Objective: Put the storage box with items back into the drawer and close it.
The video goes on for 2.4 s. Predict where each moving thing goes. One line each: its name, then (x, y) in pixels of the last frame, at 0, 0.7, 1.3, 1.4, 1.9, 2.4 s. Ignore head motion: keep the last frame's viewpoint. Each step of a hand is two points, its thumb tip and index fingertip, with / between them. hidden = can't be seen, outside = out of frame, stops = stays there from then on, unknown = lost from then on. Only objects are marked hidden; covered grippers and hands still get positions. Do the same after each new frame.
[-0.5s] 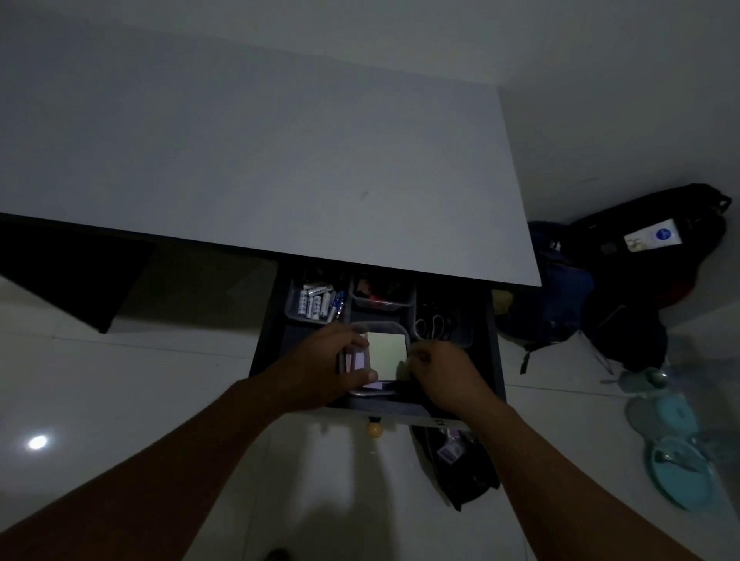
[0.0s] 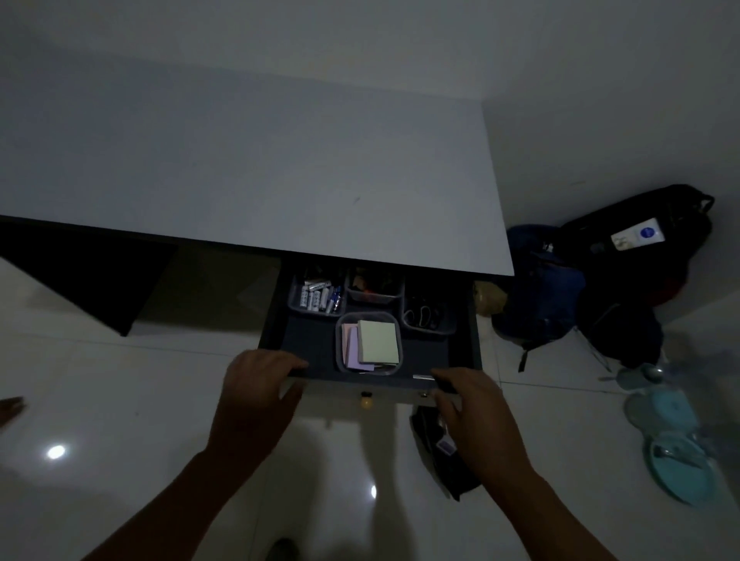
desk drawer with round wooden knob: (369, 375) (368, 378) (370, 317) (371, 304) (374, 296) (371, 292)
left hand: (306, 384)/(302, 364) (309, 387)/(261, 356) (315, 316)/(275, 291) (319, 299)/(278, 279) (324, 291)/(293, 286) (324, 286)/(301, 270)
right hand: (436, 398)/(433, 373) (353, 400)/(366, 395) (364, 328)/(366, 338) (365, 315)/(369, 328) (364, 306)/(370, 307) (369, 280)/(374, 283)

